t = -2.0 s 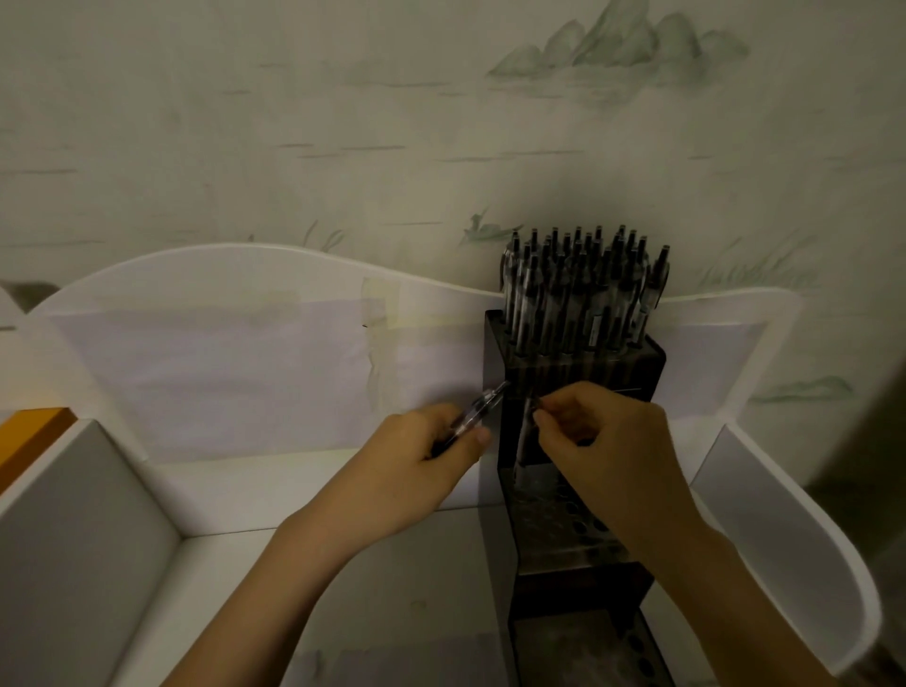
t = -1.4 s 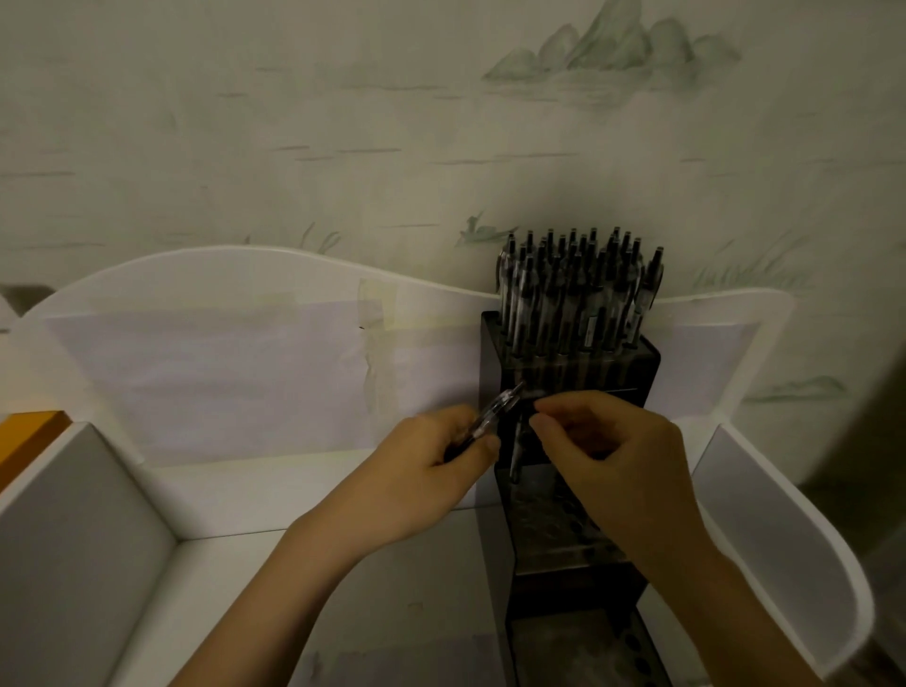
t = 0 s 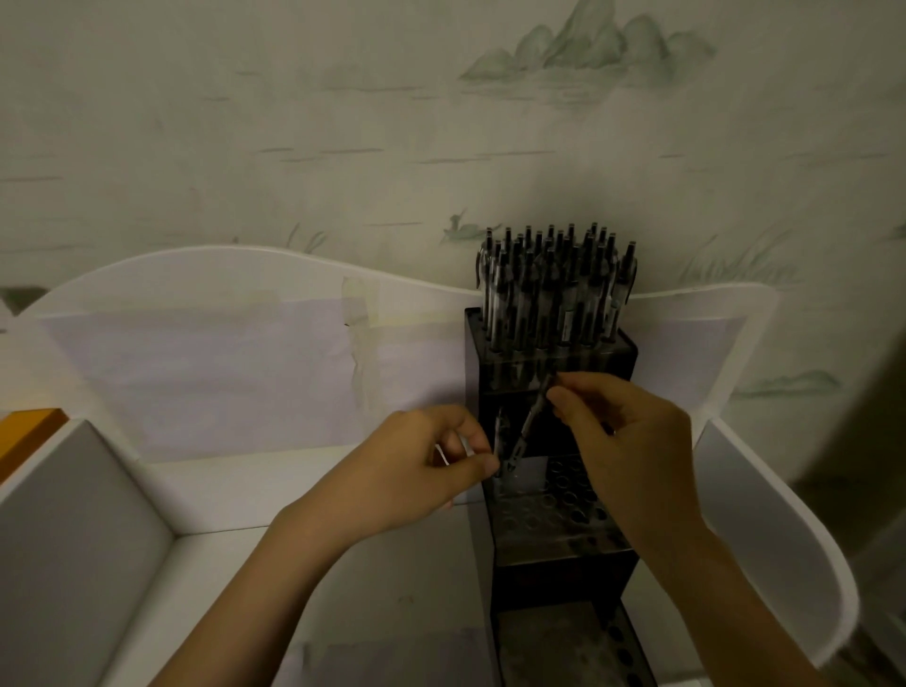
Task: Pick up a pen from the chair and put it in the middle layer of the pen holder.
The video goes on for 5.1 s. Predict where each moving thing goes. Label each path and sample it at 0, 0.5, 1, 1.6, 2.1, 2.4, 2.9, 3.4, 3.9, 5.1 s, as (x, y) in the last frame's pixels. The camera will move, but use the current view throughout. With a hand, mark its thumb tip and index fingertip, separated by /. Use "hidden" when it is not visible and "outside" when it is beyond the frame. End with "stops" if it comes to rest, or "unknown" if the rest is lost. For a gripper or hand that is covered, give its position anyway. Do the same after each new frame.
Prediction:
black and clear gel pen: (528, 425) (524, 431) (517, 447) (515, 447) (515, 447) hidden hidden hidden hidden hidden
left hand: (493, 457)/(487, 454) (498, 454)/(487, 455) (497, 451)/(486, 454) (502, 475)/(491, 458) outside/(298, 637) outside unknown
right hand: (558, 392)/(558, 371) (538, 407)/(538, 386) (527, 429)/(527, 420) (553, 475)/(552, 416) (367, 686)/(343, 577) outside unknown

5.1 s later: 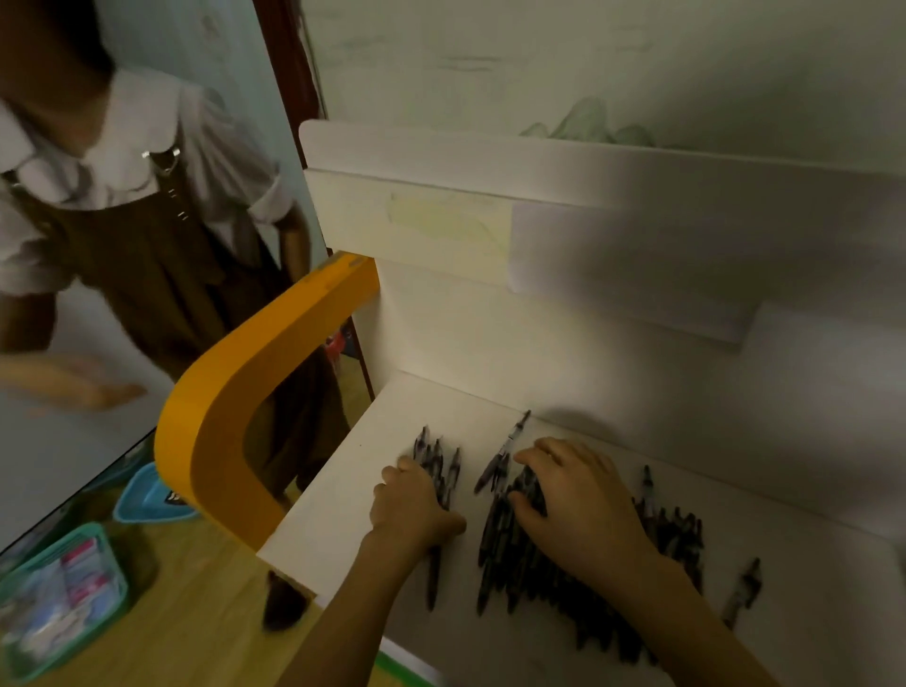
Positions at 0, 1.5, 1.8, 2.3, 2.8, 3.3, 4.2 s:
bunch of black gel pens: (435, 489) (498, 406) (557, 386) (790, 420) hidden hidden hidden
left hand: (462, 519)/(408, 463) (497, 425)/(490, 437) (565, 413)/(564, 407) (814, 457)/(779, 475) unknown
right hand: (509, 483)/(511, 444) (577, 451)/(587, 406) (642, 464)/(658, 412) outside unknown

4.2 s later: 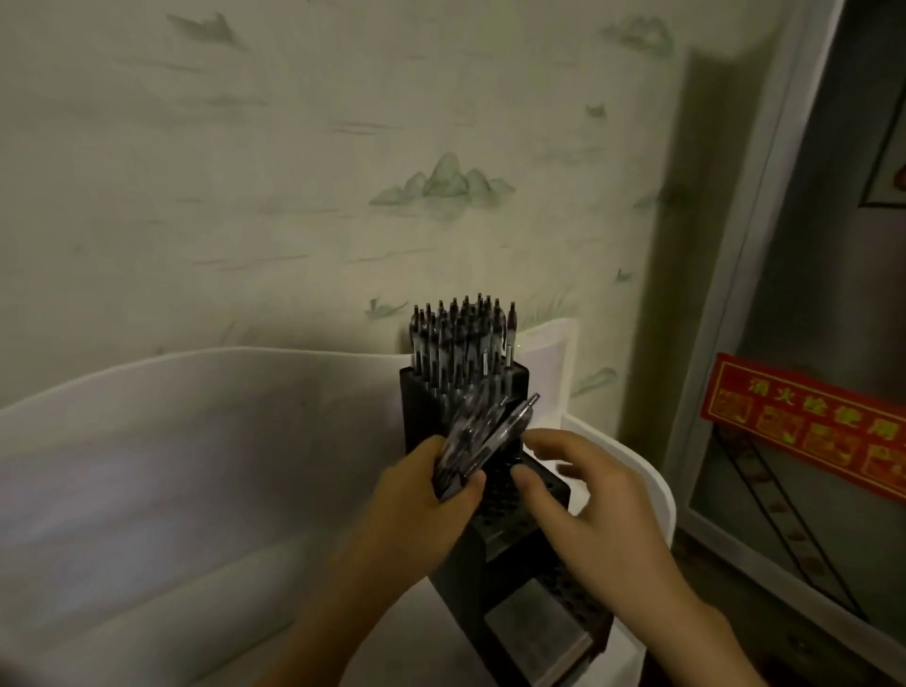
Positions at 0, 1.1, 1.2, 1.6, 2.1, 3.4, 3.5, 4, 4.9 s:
bunch of black gel pens: (476, 439) (447, 421) (446, 422) (448, 413) (452, 415) (479, 417) (479, 418) (479, 414) (459, 421)
black and clear gel pen: (503, 432) (497, 435) (494, 435) (493, 438) (484, 466) (509, 457) stops
black and clear gel pen: hidden hidden hidden hidden hidden (523, 403) (524, 398) (539, 389) (511, 432)
left hand: (479, 469)/(479, 466) (463, 437)/(459, 435) (463, 436)/(461, 435) (465, 431)/(458, 439) (469, 434)/(465, 441) (504, 431)/(499, 448) (504, 430)/(497, 450) (504, 423)/(499, 446) (478, 433)/(469, 460)
right hand: (521, 465)/(516, 436) (503, 413)/(505, 405) (501, 413)/(499, 406) (497, 416)/(496, 410) (487, 445)/(483, 438) (533, 391)/(520, 389) (533, 396)/(514, 386) (547, 397)/(529, 389) (507, 422)/(509, 415)

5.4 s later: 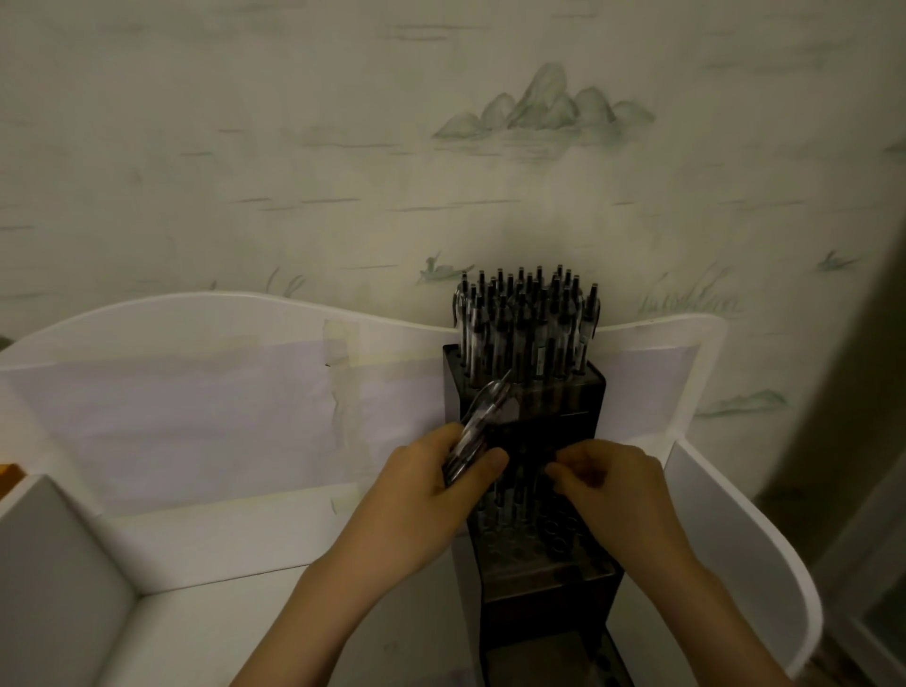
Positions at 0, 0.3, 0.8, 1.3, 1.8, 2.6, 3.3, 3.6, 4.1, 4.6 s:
bunch of black gel pens: (477, 429) (483, 431) (504, 440) (481, 434) (473, 425) (483, 427) (511, 446) (512, 444) (513, 446) (481, 435)
black and clear gel pen: hidden hidden (512, 434) (560, 401) (571, 446) (560, 483) hidden hidden hidden (555, 484)
black and clear gel pen: hidden hidden hidden hidden hidden hidden (509, 471) (514, 465) (538, 450) (594, 440)
left hand: (502, 450)/(473, 480) (506, 454)/(482, 482) (516, 465)/(512, 470) (499, 455)/(490, 468) (494, 443)/(475, 468) (504, 448)/(481, 475) (526, 480)/(513, 489) (536, 478)/(516, 484) (527, 477)/(505, 485) (502, 461)/(476, 475)
right hand: (547, 463)/(551, 452) (558, 455)/(565, 443) (515, 445)/(514, 436) (605, 398)/(600, 387) (589, 419)/(593, 407) (569, 460)/(574, 439) (521, 476)/(519, 453) (538, 461)/(533, 445) (591, 431)/(577, 414) (605, 419)/(612, 403)

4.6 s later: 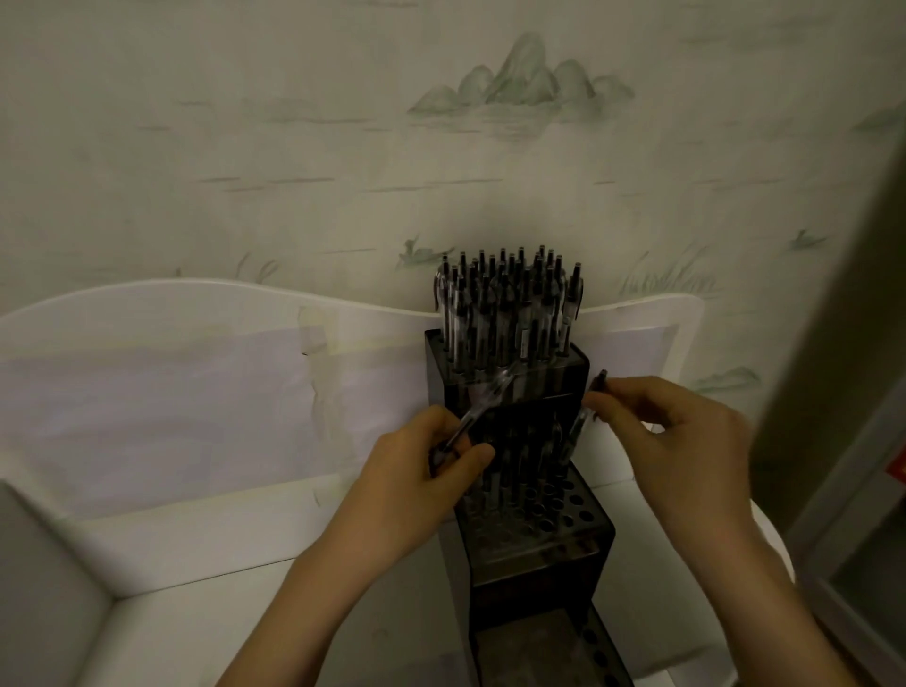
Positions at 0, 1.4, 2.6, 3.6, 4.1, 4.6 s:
black and clear gel pen: (580, 422) (565, 456) hidden hidden hidden hidden
black and clear gel pen: hidden (476, 407) (481, 422) (468, 467) (474, 492) (474, 492)
left hand: (489, 447)/(463, 461) (478, 429)/(477, 452) (455, 465)/(456, 456) (432, 481)/(430, 453) (450, 522)/(433, 469) outside
right hand: (591, 400)/(597, 384) (577, 431)/(570, 425) (517, 398)/(515, 385) (475, 448)/(471, 432) (490, 491)/(491, 440) outside

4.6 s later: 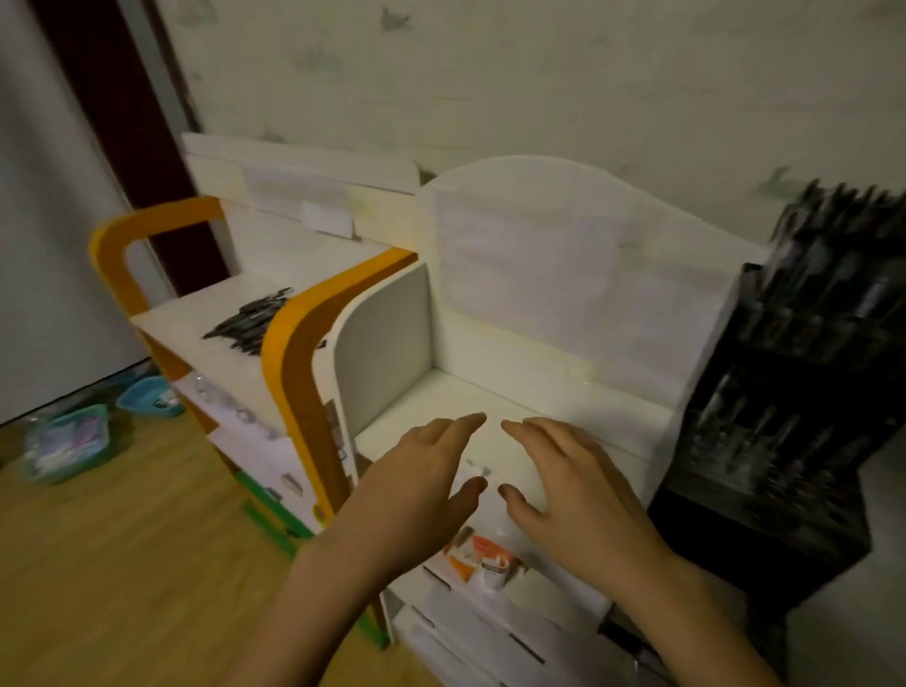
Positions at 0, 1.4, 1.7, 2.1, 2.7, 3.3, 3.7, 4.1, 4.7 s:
bunch of black gel pens: hidden (248, 316) (248, 316) (248, 316) (250, 315) (248, 312) (247, 309) (249, 302) (240, 253)
left hand: (492, 468)/(487, 393) (134, 302)/(134, 261) (192, 283)/(195, 256) (238, 303)/(238, 293) (252, 322)/(247, 319) (253, 319)/(247, 313) (246, 315)/(244, 313) (242, 310)/(237, 310) (234, 265)/(230, 265)
right hand: (494, 479)/(499, 410) (176, 310)/(190, 279) (219, 294)/(234, 271) (249, 295)/(265, 277) (257, 294)/(276, 280) (259, 295)/(276, 286) (259, 294)/(275, 287) (254, 287)/(269, 281) (242, 262)/(260, 249)

